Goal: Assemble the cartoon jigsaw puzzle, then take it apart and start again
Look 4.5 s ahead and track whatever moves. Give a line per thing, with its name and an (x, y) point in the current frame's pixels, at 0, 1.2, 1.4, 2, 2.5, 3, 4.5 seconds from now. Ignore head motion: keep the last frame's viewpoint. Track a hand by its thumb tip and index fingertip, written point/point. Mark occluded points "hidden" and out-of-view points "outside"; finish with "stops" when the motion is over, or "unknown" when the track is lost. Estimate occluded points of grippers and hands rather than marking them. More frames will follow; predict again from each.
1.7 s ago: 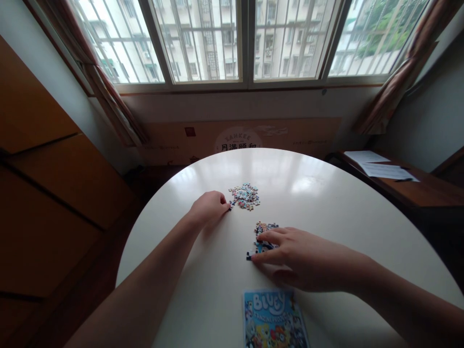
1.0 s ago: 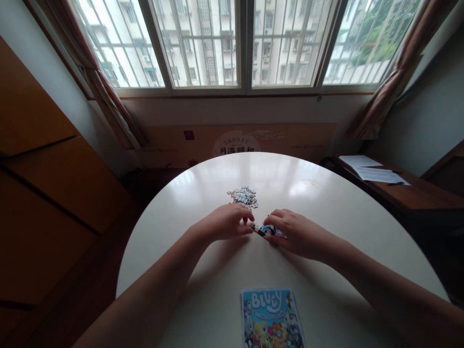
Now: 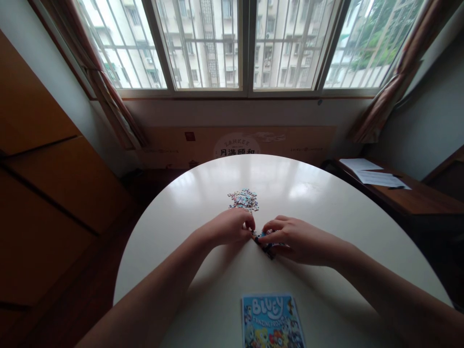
small dark puzzle piece: (254, 235) (227, 210) (226, 211) hidden hidden hidden hidden
left hand: (249, 234)/(254, 233) (227, 207)/(227, 205) (226, 201)/(224, 200) (227, 209)/(223, 206) (251, 227)/(252, 223) (250, 230)/(254, 228) (248, 236)/(254, 236)
right hand: (273, 250)/(258, 249) (275, 253)/(259, 249) (274, 252)/(259, 248) (276, 253)/(262, 245) (266, 250)/(258, 237) (268, 250)/(258, 239) (267, 250)/(256, 243)

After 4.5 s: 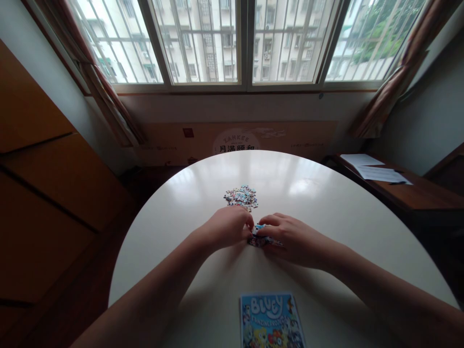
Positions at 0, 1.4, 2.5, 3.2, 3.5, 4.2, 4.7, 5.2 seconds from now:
small dark puzzle piece: hidden hidden hidden (250, 217) (260, 210) (256, 207) (233, 204) hidden
small dark blue puzzle piece: hidden hidden hidden (252, 225) (263, 216) (265, 212) (263, 211) (255, 207)
left hand: (247, 234)/(253, 234) (252, 230)/(256, 234) (251, 238)/(256, 238) (252, 223)/(250, 219) (261, 212)/(258, 211) (259, 206)/(253, 210) (233, 201)/(229, 206) (235, 201)/(232, 203)
right hand: (266, 248)/(255, 241) (264, 249)/(251, 247) (266, 249)/(260, 247) (266, 252)/(258, 254) (265, 225)/(265, 225) (269, 216)/(265, 218) (268, 212)/(268, 216) (263, 200)/(263, 201)

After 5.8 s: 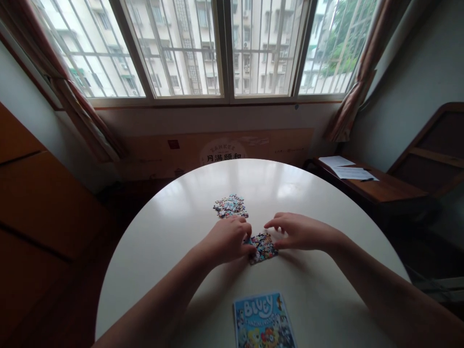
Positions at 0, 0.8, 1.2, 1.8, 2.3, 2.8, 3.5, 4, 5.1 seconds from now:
assembled cartoon puzzle section: (261, 247) (252, 248) (254, 248) (254, 250) (253, 251) (253, 255) (253, 252) (255, 255) (252, 256)
left hand: (254, 251)/(249, 241) (246, 241)/(243, 235) (248, 238)/(246, 235) (245, 238)/(249, 238) (245, 238)/(252, 239) (245, 239)/(252, 240) (248, 239)/(250, 236) (246, 239)/(248, 235) (247, 247)/(246, 241)
right hand: (275, 245)/(265, 229) (260, 243)/(258, 235) (262, 242)/(260, 233) (264, 237)/(259, 235) (263, 239)/(255, 236) (262, 242)/(255, 239) (259, 238)/(251, 236) (256, 241)/(252, 243) (255, 241)/(252, 242)

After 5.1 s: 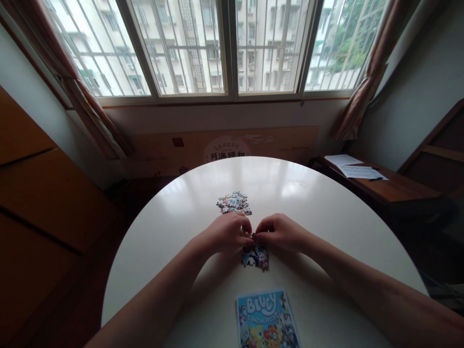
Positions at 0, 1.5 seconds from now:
small reddish puzzle piece: (254, 237) (250, 221)
small colorful puzzle piece: (249, 236) (226, 210)
left hand: (250, 244)/(250, 237) (230, 213)/(230, 212)
right hand: (258, 237)/(255, 239) (255, 220)/(252, 221)

